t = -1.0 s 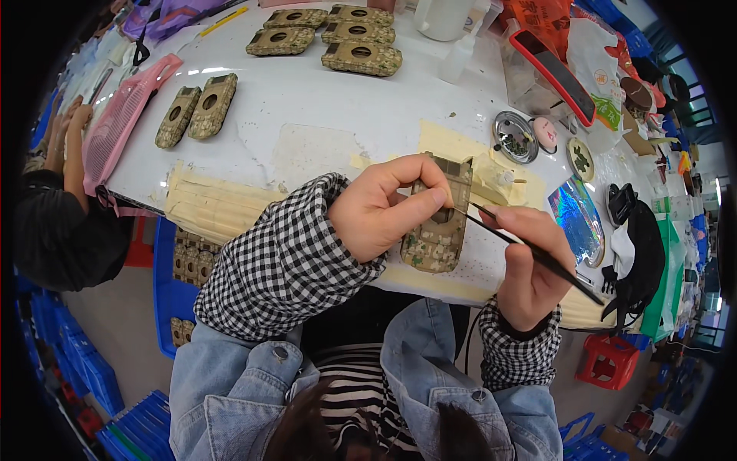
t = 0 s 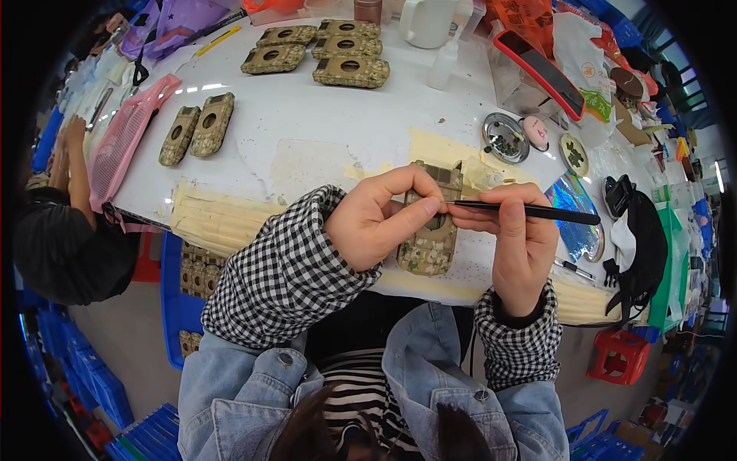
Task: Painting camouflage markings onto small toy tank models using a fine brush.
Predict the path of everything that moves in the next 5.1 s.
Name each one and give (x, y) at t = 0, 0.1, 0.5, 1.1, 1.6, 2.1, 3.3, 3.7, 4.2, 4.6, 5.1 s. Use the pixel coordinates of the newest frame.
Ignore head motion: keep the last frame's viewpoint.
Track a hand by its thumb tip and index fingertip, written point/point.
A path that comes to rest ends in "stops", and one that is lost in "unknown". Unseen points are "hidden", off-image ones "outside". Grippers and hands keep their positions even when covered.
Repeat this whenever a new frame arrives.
black tweezers: (527, 211) (527, 211) (527, 210) (535, 216) (526, 209) (525, 209) (527, 231) (527, 227) (526, 230) (528, 232) (526, 236)
right hand: (510, 198)/(485, 197) (510, 198)/(485, 197) (510, 196)/(483, 196) (522, 204)/(497, 198) (510, 196)/(486, 195) (511, 196)/(485, 194) (514, 235)/(488, 227) (504, 230)/(481, 230) (504, 235)/(481, 232) stops

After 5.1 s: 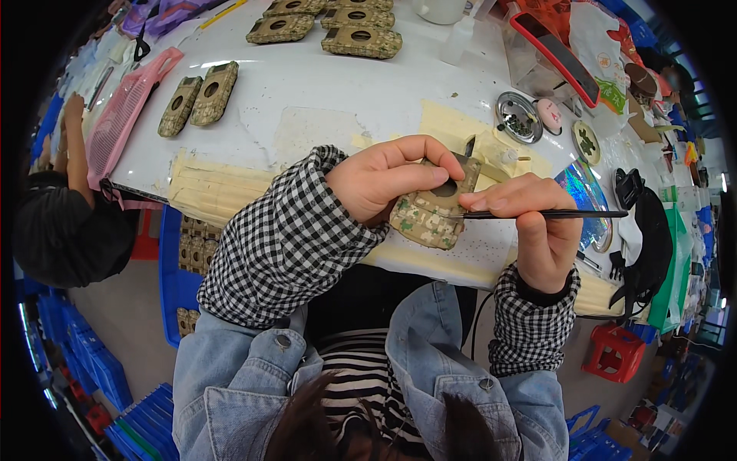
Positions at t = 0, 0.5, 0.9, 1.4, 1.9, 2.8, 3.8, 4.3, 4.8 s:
black tweezers: (545, 214) (543, 214) (543, 210) (542, 209) (542, 210) (541, 212) (541, 211) (540, 212) (568, 202)
left hand: (440, 171)/(456, 173) (443, 194)/(458, 171) (442, 194)/(459, 170) stops
right hand: (521, 216)/(496, 207) (515, 218)/(492, 204) (520, 211)/(495, 203) (519, 210)/(493, 203) (516, 209)/(494, 204) (516, 212)/(492, 204) (517, 213)/(493, 205) (517, 213)/(493, 205) (591, 209)/(545, 177)

